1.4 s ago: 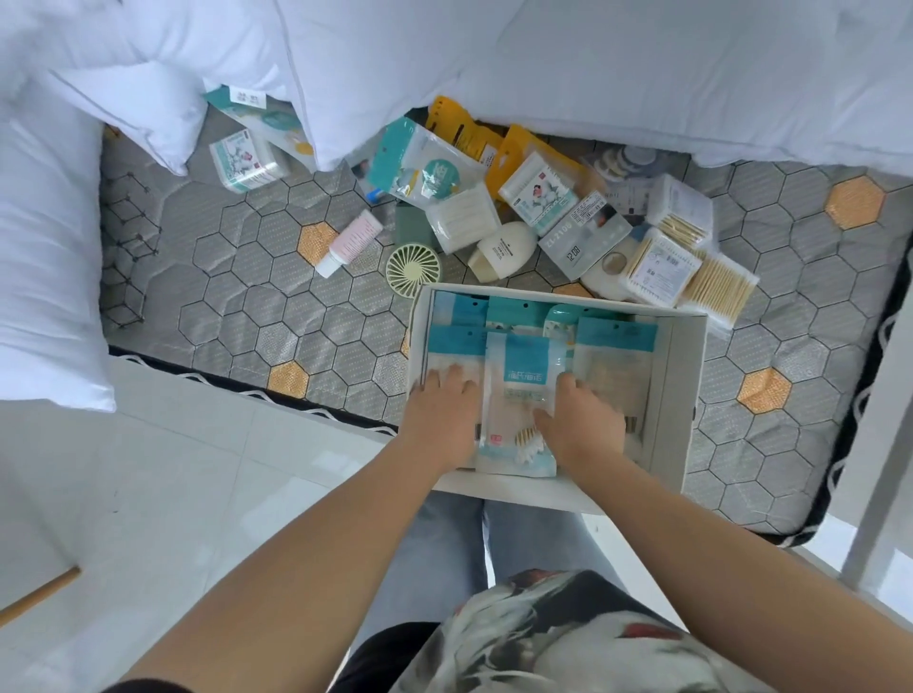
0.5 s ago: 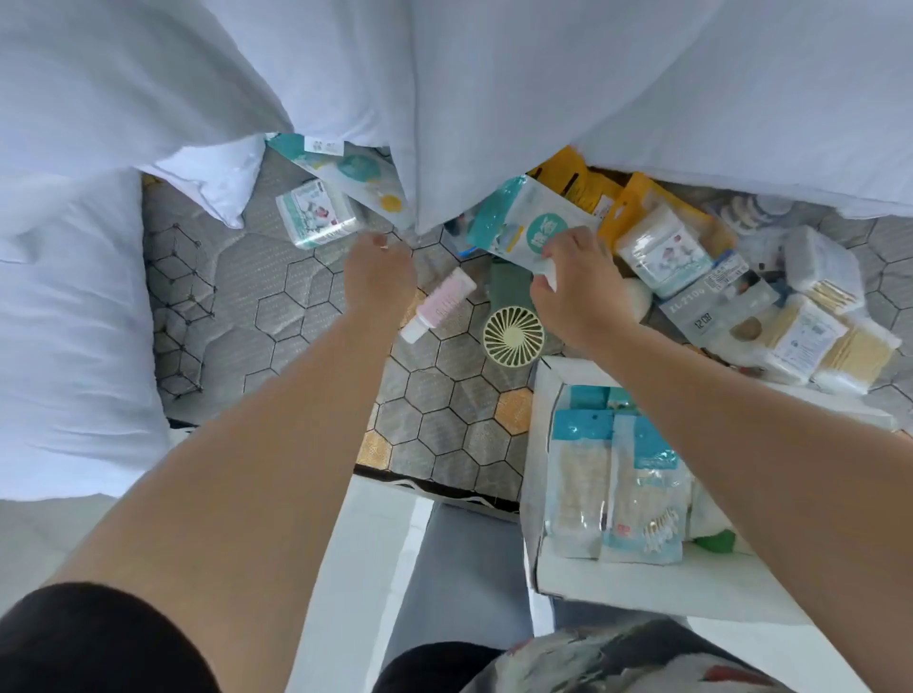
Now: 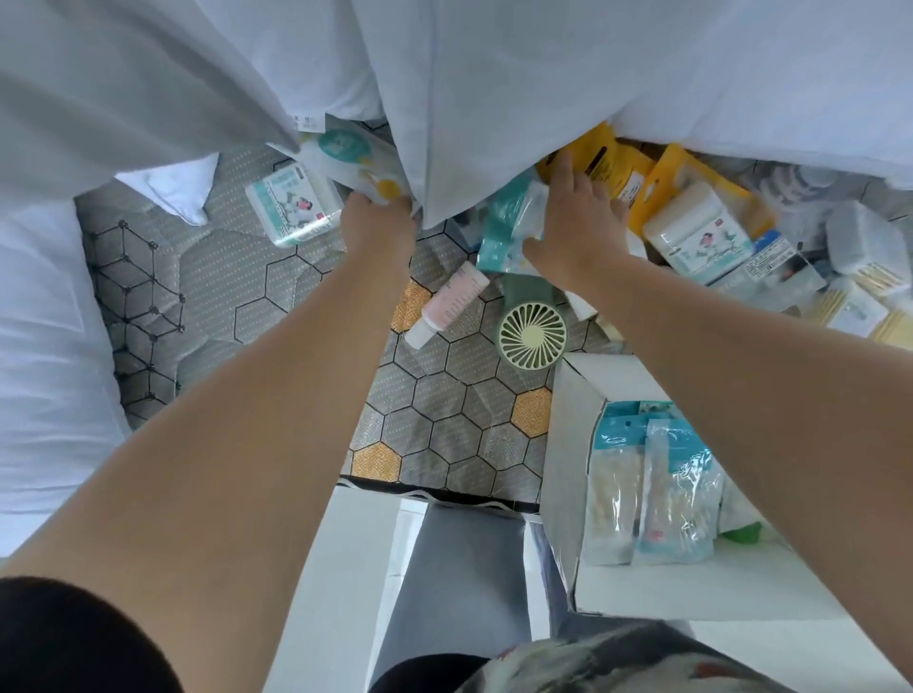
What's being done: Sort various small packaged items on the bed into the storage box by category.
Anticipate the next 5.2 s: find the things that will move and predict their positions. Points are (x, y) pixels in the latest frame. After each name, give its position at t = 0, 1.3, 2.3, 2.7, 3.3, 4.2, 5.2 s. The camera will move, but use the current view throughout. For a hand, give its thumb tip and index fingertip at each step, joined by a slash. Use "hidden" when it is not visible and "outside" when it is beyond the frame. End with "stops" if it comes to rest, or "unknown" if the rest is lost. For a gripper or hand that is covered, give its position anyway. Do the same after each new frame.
teal and white cotton swab pouch: (349, 154) (720, 478) (681, 443) (690, 456) (675, 487) stops
teal and white cotton swab pouch: (531, 229) (790, 483) (757, 448) (756, 446) (732, 489) stops
clear bag of wooden cotton swabs: (867, 246) (867, 246) (867, 246) (867, 246) (867, 246) (866, 242) outside
clear bag of wooden cotton swabs: (853, 313) (853, 313) (853, 313) (853, 313) (853, 313) (855, 308) outside
left hand: (401, 193)/(393, 187) (755, 601)/(739, 571) (715, 555)/(719, 493) (757, 521)/(750, 477) (789, 315)/(799, 270) (854, 259)/(868, 209) outside
right hand: (526, 236)/(567, 151) (851, 483)/(847, 485) (757, 528)/(767, 457) (788, 518)/(783, 473) (890, 362)/(882, 326) (843, 310)/(867, 258) outside

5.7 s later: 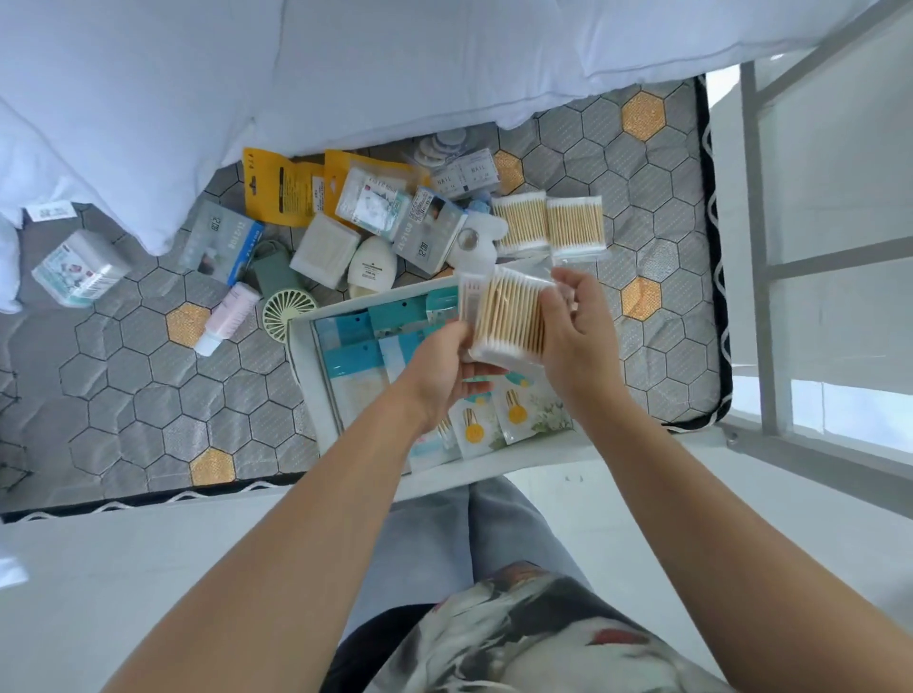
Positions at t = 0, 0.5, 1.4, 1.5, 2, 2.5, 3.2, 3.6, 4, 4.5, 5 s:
clear bag of wooden cotton swabs: (481, 312) (461, 330) (505, 304) (504, 305) (514, 294) hidden hidden hidden hidden hidden hidden
clear bag of wooden cotton swabs: (514, 316) (510, 315) (509, 300) (508, 301) (518, 293) (511, 302) stops
clear bag of wooden cotton swabs: (521, 223) (521, 223) (521, 223) (521, 223) (521, 223) (534, 213) (549, 217) (524, 177) (518, 248) (517, 376) (516, 359)
clear bag of wooden cotton swabs: (576, 226) (576, 226) (576, 226) (576, 226) (576, 226) (573, 217) (578, 265) (606, 220) (547, 245) (520, 373) (518, 353)
left hand: (471, 323)/(511, 333) (455, 328)/(469, 338) (496, 297)/(471, 310) (498, 300)/(476, 310) (496, 266)/(487, 278) (523, 219)/(522, 204) (559, 200)/(546, 181) (518, 191)/(517, 189) (502, 232)/(540, 249) (533, 372)/(521, 376) (523, 349)/(507, 361)
right hand: (551, 282)/(546, 270) (544, 320)/(547, 338) (503, 331)/(521, 324) (503, 333)/(519, 321) (526, 292)/(528, 291) (573, 228)/(568, 204) (590, 251)/(586, 214) (634, 198)/(639, 224) (589, 236)/(584, 267) (545, 387)/(554, 366) (544, 399)/(534, 346)

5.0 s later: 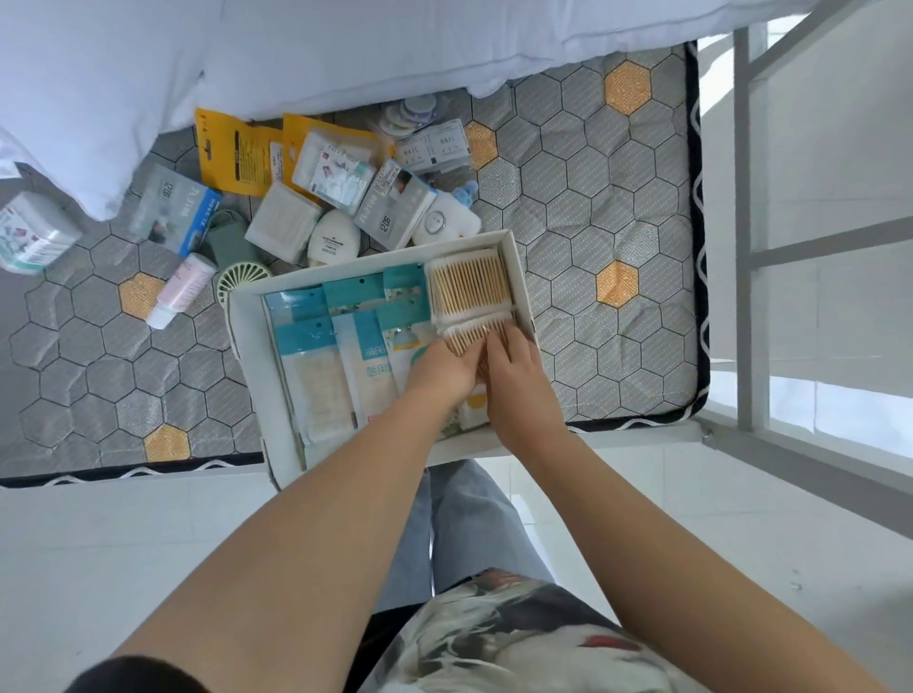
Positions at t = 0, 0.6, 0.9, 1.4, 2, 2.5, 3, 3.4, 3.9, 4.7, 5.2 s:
clear box of white cotton swabs: (284, 223) (284, 223) (284, 223) (294, 210) (283, 199) (345, 289) (368, 341) (355, 303) (372, 305) (345, 306) hidden
clear box of white cotton swabs: (334, 170) (334, 170) (334, 170) (332, 173) (330, 156) (430, 261) (425, 301) (412, 292) (421, 296) (405, 298) (411, 295)
left hand: (481, 332)/(468, 344) (390, 278)/(394, 288) (263, 240)/(267, 237) (309, 237)/(258, 182) (282, 232)/(260, 165) (313, 312)/(335, 239) (348, 328)/(377, 321) (364, 350)/(387, 262) (405, 348)/(380, 270) (355, 355)/(361, 284) (203, 298)/(215, 280)
right hand: (500, 385)/(493, 330) (416, 305)/(413, 282) (320, 262)/(312, 235) (318, 201)/(314, 140) (292, 185)/(327, 104) (372, 287)/(444, 210) (392, 326)/(449, 263) (379, 306)/(415, 269) (399, 300)/(420, 272) (384, 348)/(395, 297) (230, 287)/(230, 271)

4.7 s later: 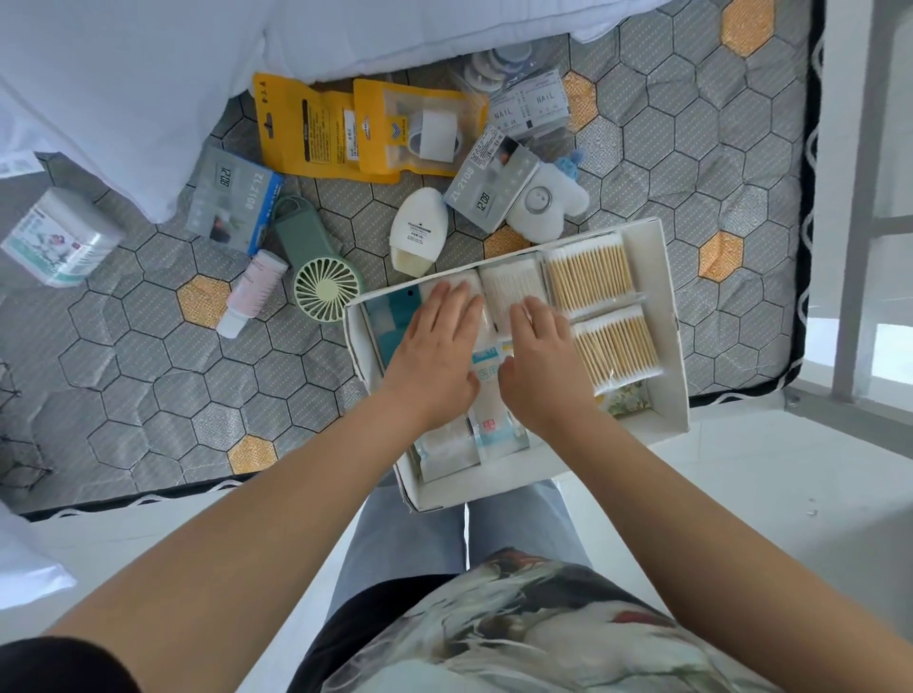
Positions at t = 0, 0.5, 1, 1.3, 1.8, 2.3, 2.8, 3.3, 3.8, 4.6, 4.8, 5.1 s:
cotton swab box with cartoon label: (61, 237) (61, 237) (54, 233) (83, 241) (239, 269) (439, 322) (400, 330) (395, 331) (401, 335) stops
gray and blue digital clock box: (233, 200) (233, 200) (233, 200) (233, 200) (233, 200) (233, 200) (233, 200) (233, 200) (233, 200) (308, 174) (384, 185) (425, 185)
left hand: (474, 361)/(474, 283) (327, 321)/(331, 296) (106, 273)/(35, 204) (106, 271)/(37, 184) (258, 264)/(192, 252) (457, 339)/(390, 301) (427, 371)/(394, 322) (413, 379)/(395, 326) (270, 270)/(230, 234) (335, 225)/(266, 167) (397, 237)/(341, 169) (431, 240)/(378, 160)
right hand: (510, 353)/(513, 295) (366, 310)/(355, 288) (214, 309)/(189, 284) (215, 308)/(194, 287) (246, 343)/(211, 227) (449, 396)/(444, 288) (430, 367)/(420, 300) (429, 342)/(408, 318) (333, 265)/(313, 242) (420, 210)/(397, 180) (505, 222)/(456, 160) (509, 193)/(468, 130)

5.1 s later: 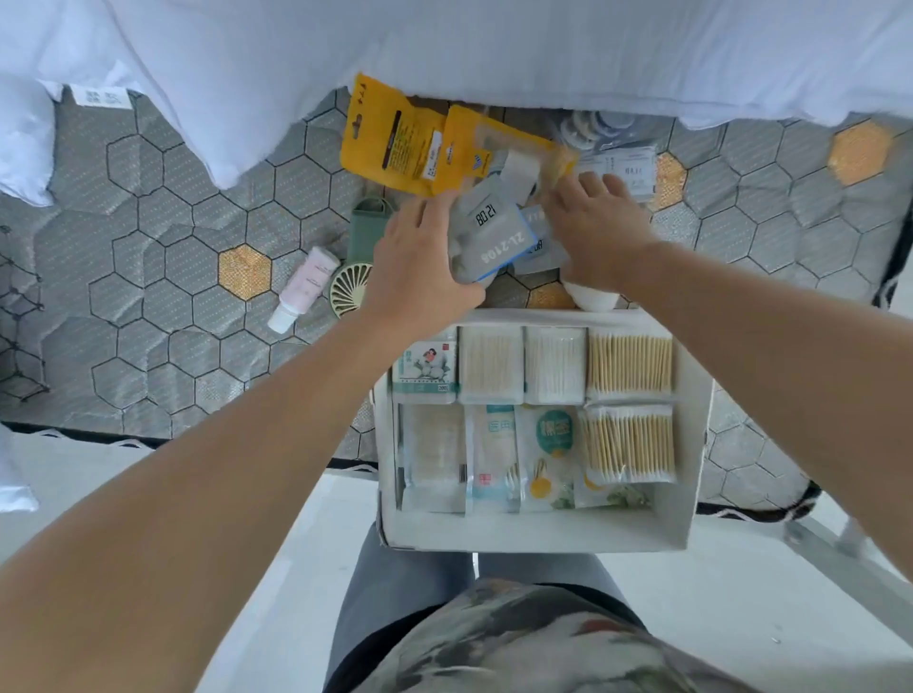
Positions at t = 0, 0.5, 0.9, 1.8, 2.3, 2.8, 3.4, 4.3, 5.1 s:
gray and blue digital clock box: (492, 229) (496, 364) (457, 452) (443, 447) (437, 437) stops
gray and blue digital clock box: (564, 236) (603, 277) (565, 390) (532, 442) stops
yellow pouch: (395, 139) (395, 139) (395, 139) (395, 139) (395, 139) (400, 140) (414, 153) (495, 426) (467, 459)
yellow pouch: (506, 157) (506, 157) (506, 157) (506, 157) (506, 157) (504, 166) (499, 199) (628, 453) (504, 485)
left hand: (481, 284)/(453, 192) (477, 420)/(468, 312) (423, 501)/(440, 417) (464, 463)/(456, 391) (479, 295)/(470, 246) (423, 148)/(367, 165) (415, 166)/(402, 155) (470, 413)/(488, 409) (459, 482)/(468, 441)
right hand: (571, 254)/(548, 182) (605, 325)/(632, 236) (582, 447)/(586, 362) (520, 484)/(525, 415) (522, 328)/(521, 283) (508, 224)/(515, 181) (515, 227)/(518, 200) (641, 498)/(639, 483) (499, 524)/(509, 463)

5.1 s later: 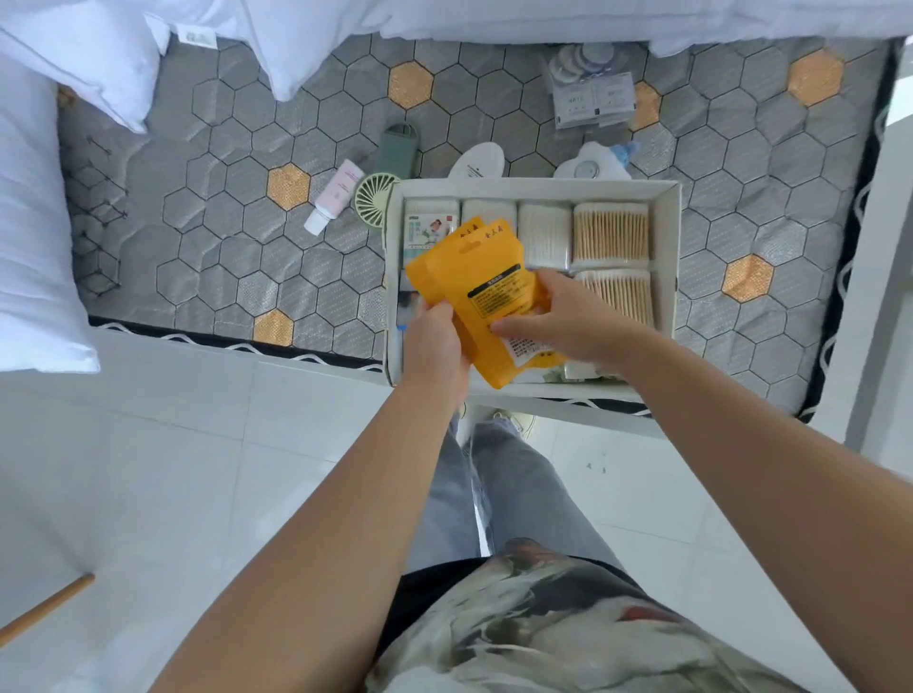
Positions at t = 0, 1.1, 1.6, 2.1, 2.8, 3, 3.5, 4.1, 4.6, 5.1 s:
yellow pouch: (464, 297) (437, 347) (440, 346) (450, 349) stops
yellow pouch: (492, 300) (464, 348) (551, 344) (562, 355) (570, 352) stops
green handheld fan: (387, 181) (387, 181) (387, 181) (387, 181) (387, 181) (387, 181) (387, 181) (385, 176) (383, 146) (433, 151)
white oval bottle with gold cap: (478, 164) (478, 164) (478, 164) (478, 164) (478, 164) (478, 164) (478, 164) (496, 199) (485, 142) (530, 153)
left hand: (455, 304)/(464, 274) (448, 380)/(433, 305) (487, 363)/(491, 303) (501, 400)/(491, 328) (488, 299)/(499, 264) (458, 210)/(466, 180) (391, 162)/(417, 137) (369, 186)/(417, 174) (376, 164)/(375, 131) (447, 156)/(403, 154)
right hand: (486, 324)/(499, 292) (467, 357)/(464, 336) (571, 357)/(558, 330) (563, 339)/(551, 321) (542, 281)/(538, 274) (512, 219)/(507, 209) (470, 153)/(464, 144) (495, 194)/(495, 169) (480, 143)/(492, 128) (525, 144)/(536, 155)

